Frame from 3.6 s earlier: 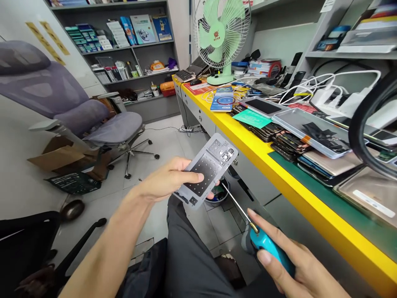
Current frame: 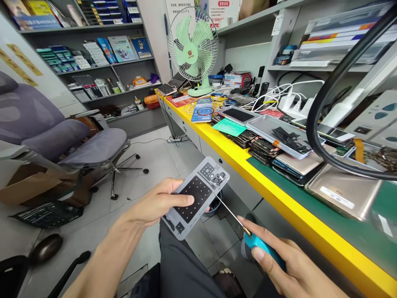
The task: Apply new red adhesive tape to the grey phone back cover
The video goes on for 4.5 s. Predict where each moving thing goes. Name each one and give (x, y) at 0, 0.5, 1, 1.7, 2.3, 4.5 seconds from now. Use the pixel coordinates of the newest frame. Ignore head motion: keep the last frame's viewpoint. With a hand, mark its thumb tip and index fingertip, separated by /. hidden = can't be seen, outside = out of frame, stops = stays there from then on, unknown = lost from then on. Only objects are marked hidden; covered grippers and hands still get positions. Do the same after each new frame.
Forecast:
grey phone back cover: (195, 197) (196, 201) (197, 201) (196, 201) (194, 205) outside
teal rotary glue remover tool: (261, 247) (266, 248) (266, 246) (270, 240) (268, 239) (212, 263)
left hand: (201, 202)/(207, 202) (199, 203)/(204, 201) (201, 203)/(206, 202) (197, 203)/(202, 202) (197, 205)/(202, 207) (233, 223)/(234, 235)
right hand: (254, 251)/(242, 221) (260, 253)/(248, 220) (261, 250)/(248, 220) (262, 239)/(249, 212) (263, 240)/(249, 214) (196, 274)/(198, 235)

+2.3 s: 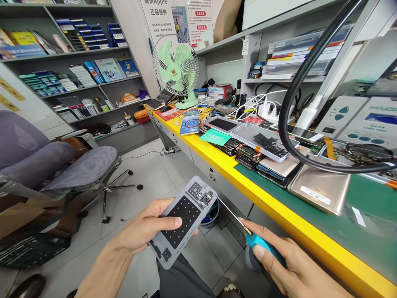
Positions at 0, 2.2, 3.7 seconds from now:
grey phone back cover: (183, 221) outside hidden
teal rotary glue remover tool: (261, 246) (208, 280) (121, 250)
round black waste bin: (210, 215) (210, 215) (196, 203)
left hand: (187, 221)/(193, 221) (225, 234)/(228, 247) (146, 221)/(144, 234)
right hand: (255, 248)/(241, 221) (191, 296)/(193, 251) (192, 198)/(196, 195)

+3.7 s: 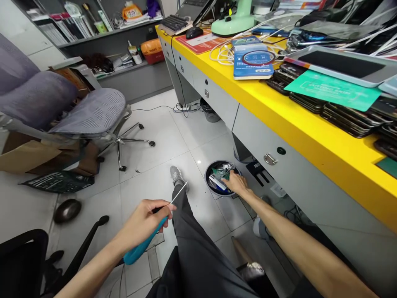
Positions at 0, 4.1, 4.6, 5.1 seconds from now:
round black waste bin: (222, 178) (232, 183) stops
left hand: (176, 205)/(174, 218) (327, 23)/(311, 16) unknown

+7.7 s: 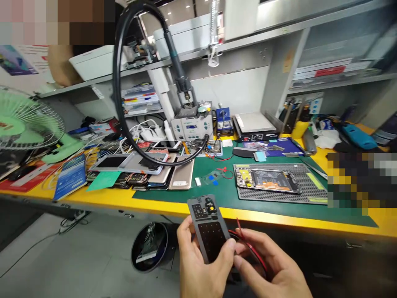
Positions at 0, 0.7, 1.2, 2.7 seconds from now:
grey phone back cover: (211, 232) outside outside outside
red adhesive tape strip: (251, 247) (230, 264) (211, 273) (175, 296)
left hand: (222, 234)/(195, 217) (180, 268)/(191, 270) (172, 289)/(185, 266) outside/(183, 293)
right hand: (231, 256)/(232, 234) (219, 280)/(217, 260) (211, 280)/(224, 287) outside

